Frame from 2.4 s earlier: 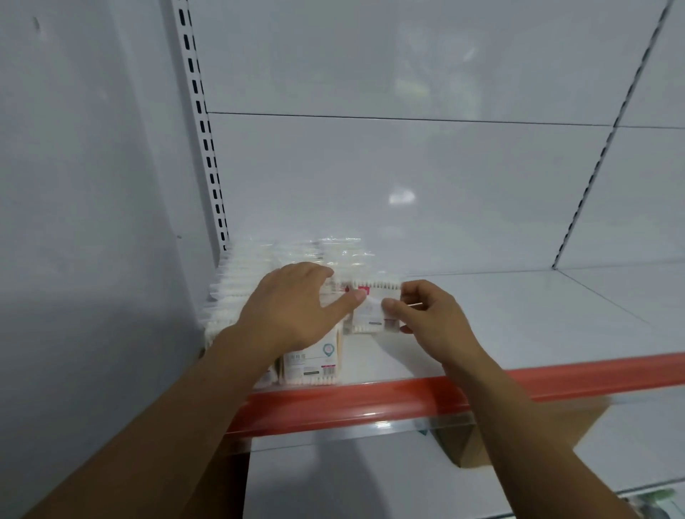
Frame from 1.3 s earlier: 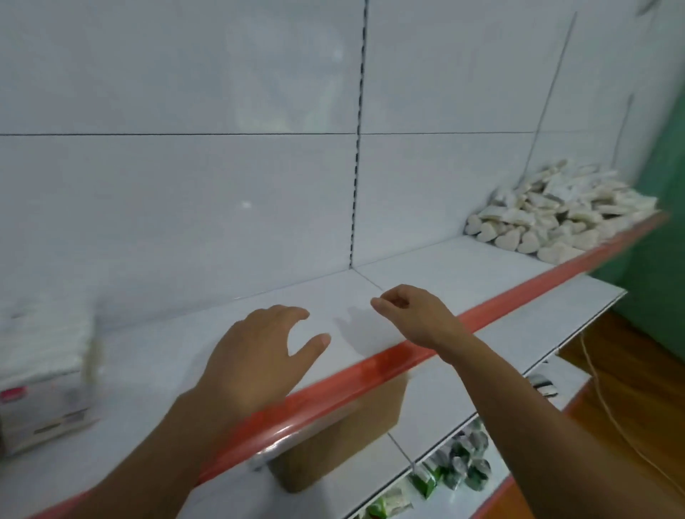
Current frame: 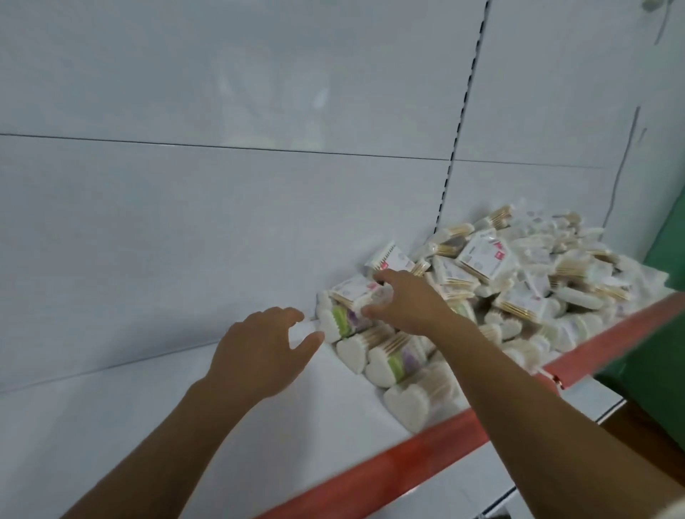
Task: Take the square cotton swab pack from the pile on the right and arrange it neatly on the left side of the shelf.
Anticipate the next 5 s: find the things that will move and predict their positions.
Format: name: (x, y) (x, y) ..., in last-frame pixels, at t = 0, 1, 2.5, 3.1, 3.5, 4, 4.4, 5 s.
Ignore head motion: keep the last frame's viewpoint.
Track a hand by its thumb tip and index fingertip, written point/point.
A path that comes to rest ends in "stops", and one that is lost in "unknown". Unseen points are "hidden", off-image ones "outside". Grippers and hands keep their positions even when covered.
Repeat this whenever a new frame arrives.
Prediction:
square cotton swab pack: (359, 292) (369, 271) (345, 271) (107, 455) hidden hidden hidden hidden
square cotton swab pack: (392, 260) (397, 261) (362, 273) (162, 431) hidden hidden hidden hidden
square cotton swab pack: hidden (419, 298) (413, 297) (338, 343) hidden hidden hidden hidden
left hand: (322, 326)/(304, 310) (376, 283)/(368, 276) (371, 279)/(355, 267) (187, 428)/(148, 420) unknown
right hand: (358, 305)/(372, 270) (400, 250)/(400, 228) (399, 302)/(393, 278) (321, 354)/(319, 319) outside unknown

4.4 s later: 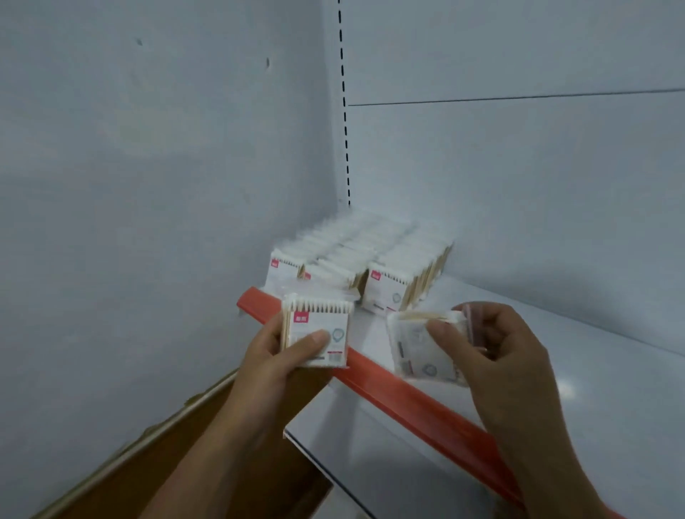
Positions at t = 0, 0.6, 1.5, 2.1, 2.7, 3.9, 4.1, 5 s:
square cotton swab pack: hidden hidden hidden (288, 286) (306, 292) (355, 313) (351, 312) hidden
square cotton swab pack: (318, 331) (305, 293) (295, 290) (311, 302) (366, 307) hidden hidden hidden
square cotton swab pack: (430, 345) (366, 306) (356, 296) hidden hidden hidden hidden hidden
left hand: (326, 337)/(323, 307) (304, 302)/(317, 282) (287, 292)/(312, 280) (289, 294)/(317, 283) (303, 295)/(315, 280) (319, 312)/(339, 277) (320, 309)/(338, 267) unknown
right hand: (434, 324)/(452, 310) (383, 319)/(391, 284) (369, 300)/(424, 261) (315, 299)/(328, 308) (369, 300)/(385, 307) (360, 305)/(376, 311) (355, 303)/(387, 305) unknown

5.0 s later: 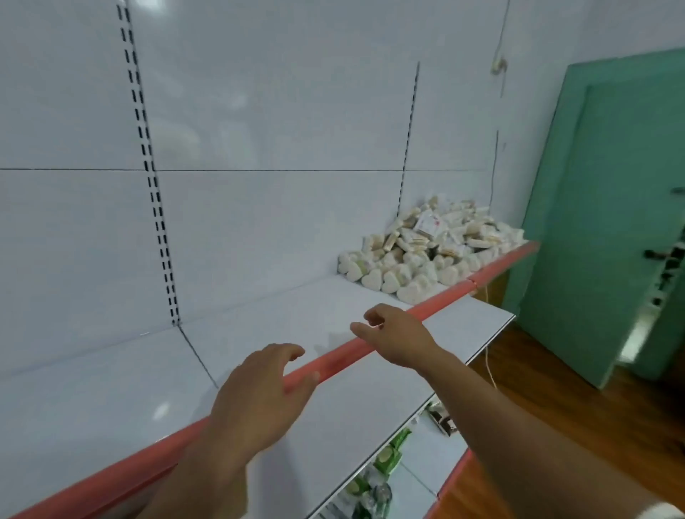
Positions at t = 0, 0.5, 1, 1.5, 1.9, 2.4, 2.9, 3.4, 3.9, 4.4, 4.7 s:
square cotton swab pack: (428, 224) (428, 224) (435, 220) (433, 229) (417, 228) (402, 228) (426, 211) (418, 217) (393, 252) (338, 330) (254, 449)
square cotton swab pack: hidden hidden hidden hidden (430, 211) (426, 201) (443, 212) (435, 217) (413, 248) (367, 313) (306, 401)
square cotton swab pack: hidden hidden hidden hidden (440, 228) (440, 228) (440, 228) (441, 221) (422, 244) (386, 287) (345, 336)
left hand: (315, 360)/(307, 336) (423, 261)/(412, 252) (426, 239)/(417, 233) (436, 228)/(426, 212) (424, 228)/(426, 221) (414, 228)/(408, 224) (444, 209)/(433, 206) (436, 216)/(425, 210) unknown
right hand: (351, 321)/(364, 313) (446, 258)/(452, 256) (438, 225)/(444, 215) (436, 231)/(435, 220) (431, 209)/(425, 200) (431, 197)/(427, 196) (453, 206)/(447, 205) (441, 225)/(442, 219) unknown

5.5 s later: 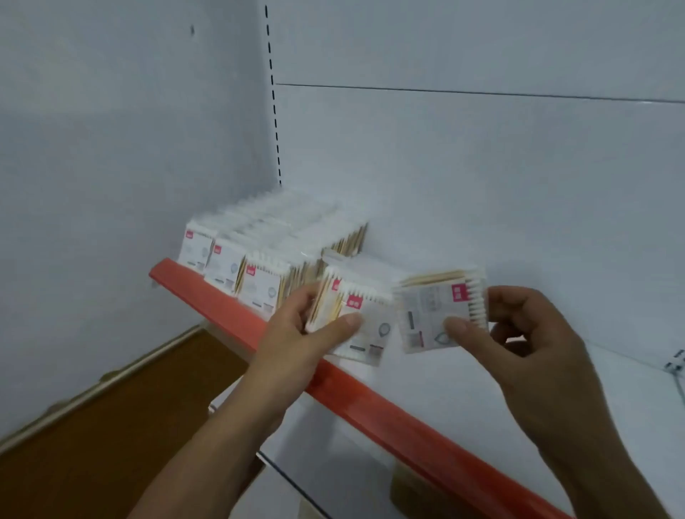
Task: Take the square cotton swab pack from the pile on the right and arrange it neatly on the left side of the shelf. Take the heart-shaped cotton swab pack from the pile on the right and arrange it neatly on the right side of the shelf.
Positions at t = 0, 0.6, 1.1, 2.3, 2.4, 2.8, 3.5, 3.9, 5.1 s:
square cotton swab pack: (332, 296) (351, 274) (337, 267) (317, 239) (298, 207) (281, 195) (383, 237) (365, 252) hidden
square cotton swab pack: (360, 326) (377, 315) (363, 309) (409, 220) (399, 248) (376, 250) (335, 226) hidden hidden
square cotton swab pack: (442, 311) (386, 242) (373, 244) hidden hidden hidden hidden hidden hidden
left hand: (358, 316)/(345, 287) (349, 303)/(359, 278) (339, 295)/(351, 269) (307, 246)/(327, 235) (288, 213)/(309, 205) (276, 197)/(288, 186) (316, 236)/(331, 214) (324, 248)/(333, 224) unknown
right hand: (448, 324)/(471, 304) (387, 243)/(398, 226) (377, 237)/(385, 217) (407, 231)/(415, 233) (393, 241)/(403, 247) (377, 247)/(389, 250) (390, 240)/(401, 240) (370, 254)/(379, 255) unknown

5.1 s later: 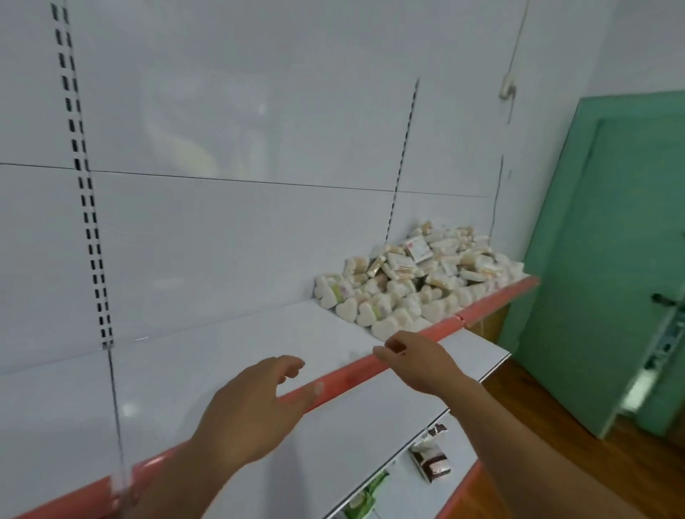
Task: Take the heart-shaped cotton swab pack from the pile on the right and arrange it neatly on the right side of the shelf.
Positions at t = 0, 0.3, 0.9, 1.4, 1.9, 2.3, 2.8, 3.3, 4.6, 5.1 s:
square cotton swab pack: (401, 263) (401, 263) (409, 258) (422, 255) (426, 253) (424, 247) (438, 249) (424, 252) hidden hidden
square cotton swab pack: hidden hidden hidden (453, 232) (445, 236) (459, 227) (446, 235) (436, 236) outside hidden
square cotton swab pack: hidden hidden (426, 228) (426, 228) (426, 228) (428, 227) (431, 226) (434, 225) (145, 420) outside
left hand: (322, 377)/(308, 352) (397, 328)/(379, 315) (409, 269)/(392, 262) (429, 235)/(406, 240) (431, 251)/(428, 246) (429, 240)/(426, 242) (444, 239)/(433, 237) (434, 242)/(421, 237) outside outside
right hand: (374, 344)/(384, 350) (432, 317)/(436, 314) (415, 268)/(414, 259) (432, 259)/(422, 246) (442, 241)/(436, 228) (455, 233)/(456, 223) (452, 234)/(445, 222) (435, 223)/(425, 219) (159, 422)/(135, 417) outside

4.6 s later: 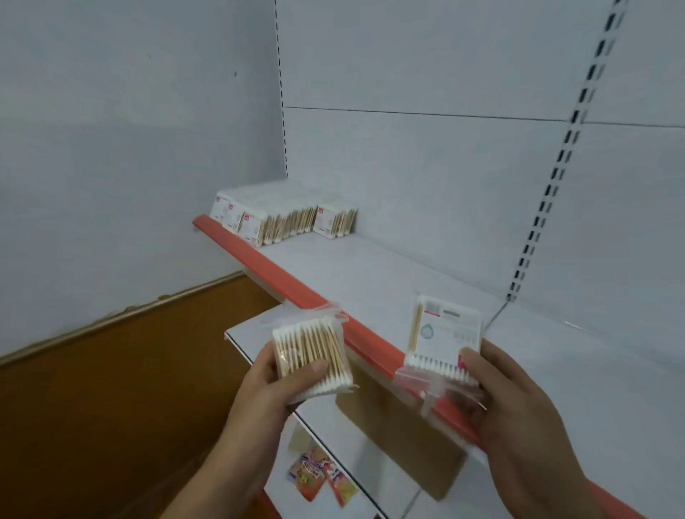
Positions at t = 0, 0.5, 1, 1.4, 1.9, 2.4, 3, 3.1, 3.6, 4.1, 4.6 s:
square cotton swab pack: (312, 355) (269, 218) (260, 158) (248, 150) (251, 147) (250, 150) (264, 164) (264, 168) (291, 184) (301, 203) (300, 198)
square cotton swab pack: (444, 339) (332, 238) (299, 204) (291, 202) (297, 206) (297, 205) (237, 170) stops
left hand: (323, 365)/(314, 333) (276, 231)/(279, 216) (268, 171)/(280, 161) (255, 160)/(275, 156) (257, 157)/(277, 154) (257, 160)/(277, 158) (276, 180)/(286, 163) (272, 179)/(287, 167) (272, 162)/(279, 158) (272, 162)/(277, 160) (268, 159)/(275, 159)
right hand: (457, 357)/(448, 337) (333, 255)/(340, 248) (302, 218)/(319, 216) (307, 218)/(312, 211) (313, 219)/(317, 221) (319, 223)/(319, 216) (276, 173)/(289, 172) (278, 179)/(290, 177) (304, 189)/(313, 187) (311, 214)/(323, 210) (311, 211)/(319, 197)

